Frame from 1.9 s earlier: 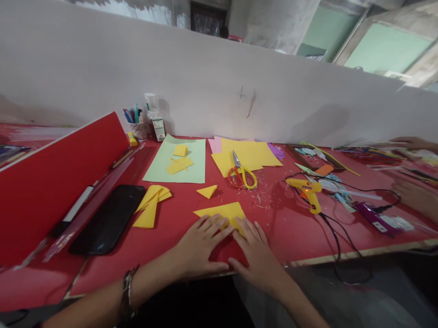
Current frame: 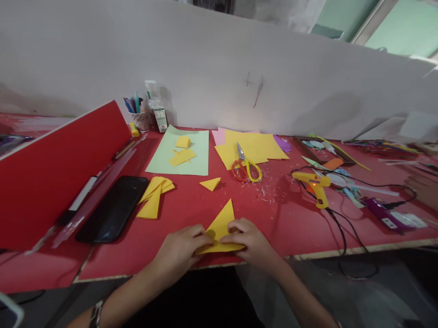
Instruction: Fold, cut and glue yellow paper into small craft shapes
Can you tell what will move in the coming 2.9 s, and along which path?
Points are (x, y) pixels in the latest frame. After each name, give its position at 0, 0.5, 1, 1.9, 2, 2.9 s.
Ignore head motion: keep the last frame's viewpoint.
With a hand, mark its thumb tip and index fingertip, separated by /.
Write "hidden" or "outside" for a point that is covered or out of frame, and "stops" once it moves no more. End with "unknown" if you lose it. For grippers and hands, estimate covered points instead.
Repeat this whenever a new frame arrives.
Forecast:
folded yellow paper sheet: (221, 231) (220, 227) (223, 223) (219, 225) stops
left hand: (202, 249)/(212, 245) (206, 237)/(201, 239) (204, 243)/(219, 242) (184, 269)/(207, 243) (183, 267)/(206, 243) (184, 261)/(207, 242)
right hand: (226, 244)/(218, 243) (222, 234)/(227, 236) (222, 233)/(226, 234) (212, 256)/(206, 243) (215, 256)/(209, 242) (247, 247)/(237, 238)

